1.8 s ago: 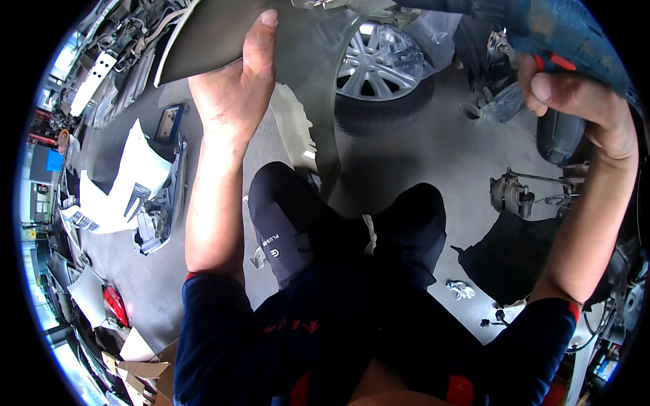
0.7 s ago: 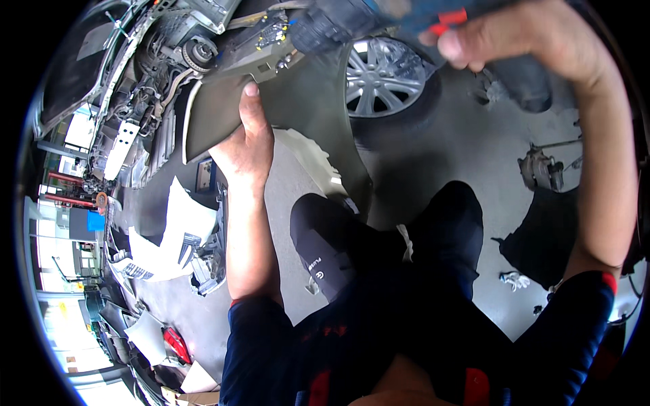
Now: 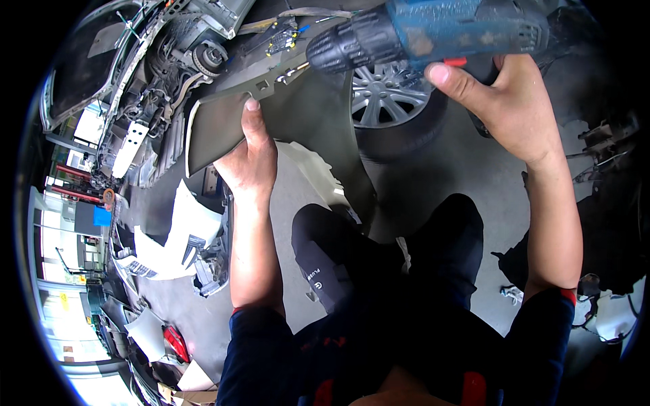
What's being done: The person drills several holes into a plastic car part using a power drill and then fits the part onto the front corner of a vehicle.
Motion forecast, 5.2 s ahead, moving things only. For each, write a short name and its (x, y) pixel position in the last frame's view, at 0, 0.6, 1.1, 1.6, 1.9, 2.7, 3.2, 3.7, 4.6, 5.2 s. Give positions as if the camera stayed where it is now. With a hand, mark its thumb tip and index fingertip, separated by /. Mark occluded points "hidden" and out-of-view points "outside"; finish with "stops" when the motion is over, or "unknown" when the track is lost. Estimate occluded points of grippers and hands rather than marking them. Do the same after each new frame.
gray-beige car fender: (305, 114) (321, 72) (359, 106) (363, 100) (360, 100) (350, 84) (354, 107) stops
blue cordless power drill: (452, 36) (520, 87) (529, 195) (533, 197) (533, 191) (537, 180) (545, 176) (544, 172) (554, 172) (554, 169)
left hand: (250, 97)/(247, 90) (324, 83)/(318, 69) (383, 93)/(378, 69) (389, 94)/(387, 73) (399, 96)/(392, 76) (355, 62)/(352, 46) (376, 93)/(371, 69) (386, 97)/(381, 74) (379, 92)/(382, 63) (376, 88)/(376, 58)
right hand: (428, 80)/(440, 57) (486, 97)/(500, 82) (534, 133)/(542, 125) (534, 133)/(541, 133) (531, 125)/(538, 123) (530, 117)/(538, 120) (532, 110)/(545, 107) (529, 103)/(543, 88) (531, 92)/(547, 76) (531, 92)/(549, 79)

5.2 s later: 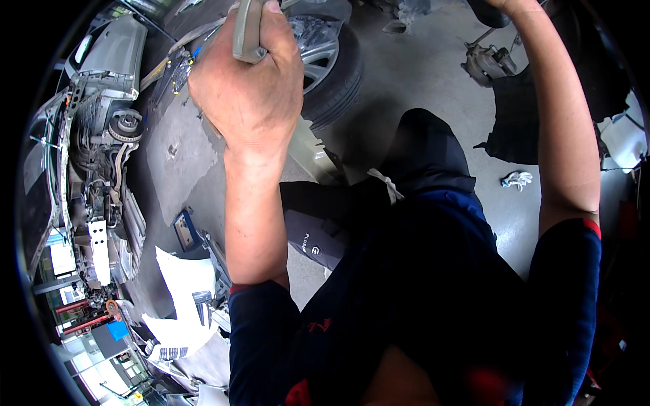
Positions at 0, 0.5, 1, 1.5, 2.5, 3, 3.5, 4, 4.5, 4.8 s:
gray-beige car fender: (249, 32) (239, 32) (269, 41) (223, 80) (258, 54) (261, 33) (244, 66) (235, 65) (233, 70) (234, 72)
blue cordless power drill: (487, 14) (485, 18) outside (420, 36) outside hidden hidden hidden hidden hidden
left hand: (265, 2)/outside outside (236, 25)/(224, 15) (155, 112)/(150, 115) (207, 214)/(215, 117) (258, 62)/(229, 118) (165, 190)/(196, 162) (171, 179)/(192, 138) (175, 177)/(192, 142) (181, 176)/(193, 142)
right hand: outside outside (440, 11)/outside (432, 60)/(403, 56) unknown

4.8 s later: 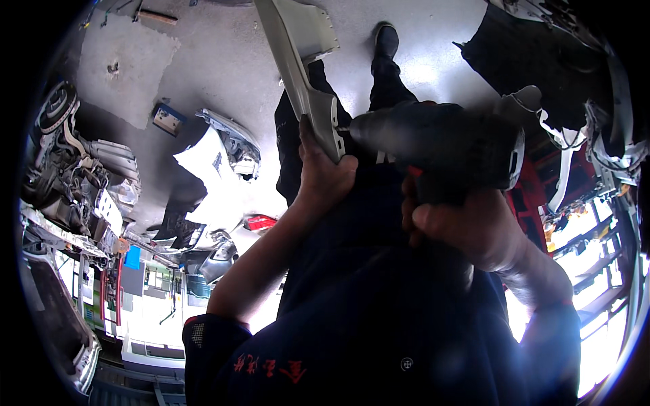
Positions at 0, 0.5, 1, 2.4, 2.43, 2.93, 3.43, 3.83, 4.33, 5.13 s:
blue cordless power drill: (442, 154) (435, 151) (431, 137) (420, 190) (423, 194) (428, 201) (432, 182) (431, 160) (430, 141) (509, 175)
left hand: (345, 158)/(301, 116) (348, 157)/(299, 117) (349, 158)/(300, 115) (361, 152)/(310, 114) (363, 153)/(310, 114) (373, 159)/(307, 114) (357, 154)/(308, 116) stops
right hand: (417, 215)/(411, 186) (414, 210)/(407, 179) (417, 199)/(409, 171) (412, 253)/(409, 217) (414, 252)/(412, 213) (416, 253)/(416, 223) (419, 248)/(413, 218) (415, 231)/(411, 195) (421, 215)/(415, 178) (473, 219)/(459, 180)

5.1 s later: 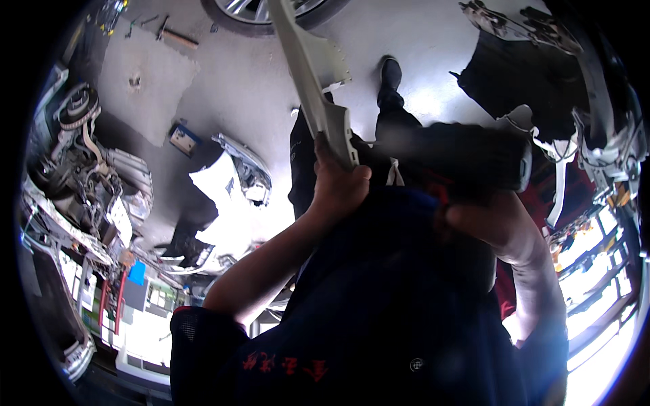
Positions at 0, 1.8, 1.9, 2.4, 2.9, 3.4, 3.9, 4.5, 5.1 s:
gray-beige car fender: (310, 66) (334, 68) (335, 71) (328, 72) (338, 79) (338, 77) (306, 73) (321, 71) (289, 68)
blue cordless power drill: (462, 162) (398, 93) (398, 93) (398, 93) (398, 93) (398, 93) (389, 92) (414, 116) (423, 170)
left hand: (357, 171)/(314, 136) (362, 181)/(333, 158) (358, 175)/(324, 148) (373, 168)/(347, 131) (369, 164)/(351, 136) (340, 173)/(323, 149) (342, 165)/(297, 148) (323, 167)/(305, 144) (308, 178)/(285, 152)
right hand: (453, 217)/(441, 186) (367, 96)/(366, 95) (362, 105)/(354, 104) (362, 130)/(360, 141) (360, 120)/(357, 133) (385, 117)/(386, 114) (376, 98)/(385, 102) (408, 125)/(402, 125) (409, 222)/(398, 202)

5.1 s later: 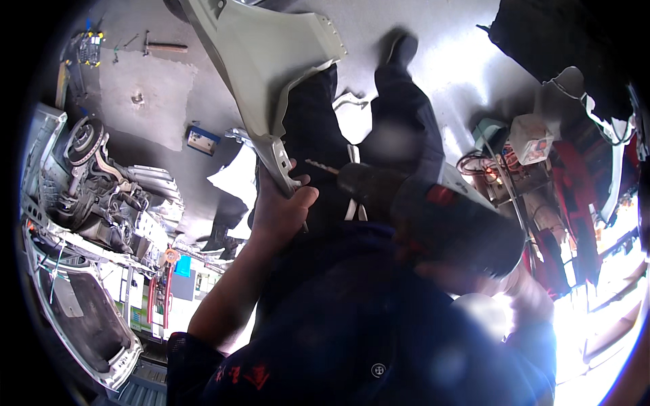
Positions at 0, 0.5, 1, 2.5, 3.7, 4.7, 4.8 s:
blue cordless power drill: (447, 223) (380, 200) (397, 193) (385, 157) (382, 115) (370, 52) (366, 42)
left hand: (309, 190)/(281, 157) (317, 188)/(280, 158) (318, 186)/(284, 156) (324, 187)/(270, 151) (321, 196)/(272, 149) (329, 192)/(271, 142) (329, 191)/(272, 141)
right hand: (430, 269)/(415, 240) (387, 276)/(363, 248) (411, 261)/(393, 253) (391, 244)/(365, 214) (383, 192)/(366, 151) (372, 110)/(367, 110) (361, 92)/(364, 98)

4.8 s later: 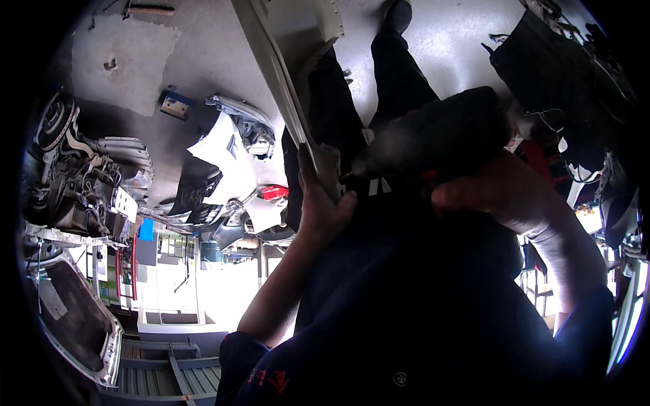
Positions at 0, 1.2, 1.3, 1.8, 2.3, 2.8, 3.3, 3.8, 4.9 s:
gray-beige car fender: (287, 46) (303, 46) (306, 46) (310, 83) (313, 78) (380, 73) outside (330, 95) (126, 338)
blue cordless power drill: (439, 140) (487, 202) (495, 190) (422, 56) (416, 48) (417, 53) (417, 53) hidden hidden
left hand: (348, 193)/(299, 146) (352, 190)/(315, 146) (345, 186)/(315, 149) (286, 180)/(294, 158) (321, 172)/(303, 151) (373, 188)/(361, 165) outside (257, 119)/(253, 94) (163, 289)/(173, 282)
right hand: (437, 197)/(426, 180) (484, 233)/(472, 200) (486, 209)/(476, 185) (415, 69)/(425, 60) (404, 56)/(417, 50) (420, 103)/(379, 87) (384, 151)/(387, 124) (425, 257)/(433, 242) outside

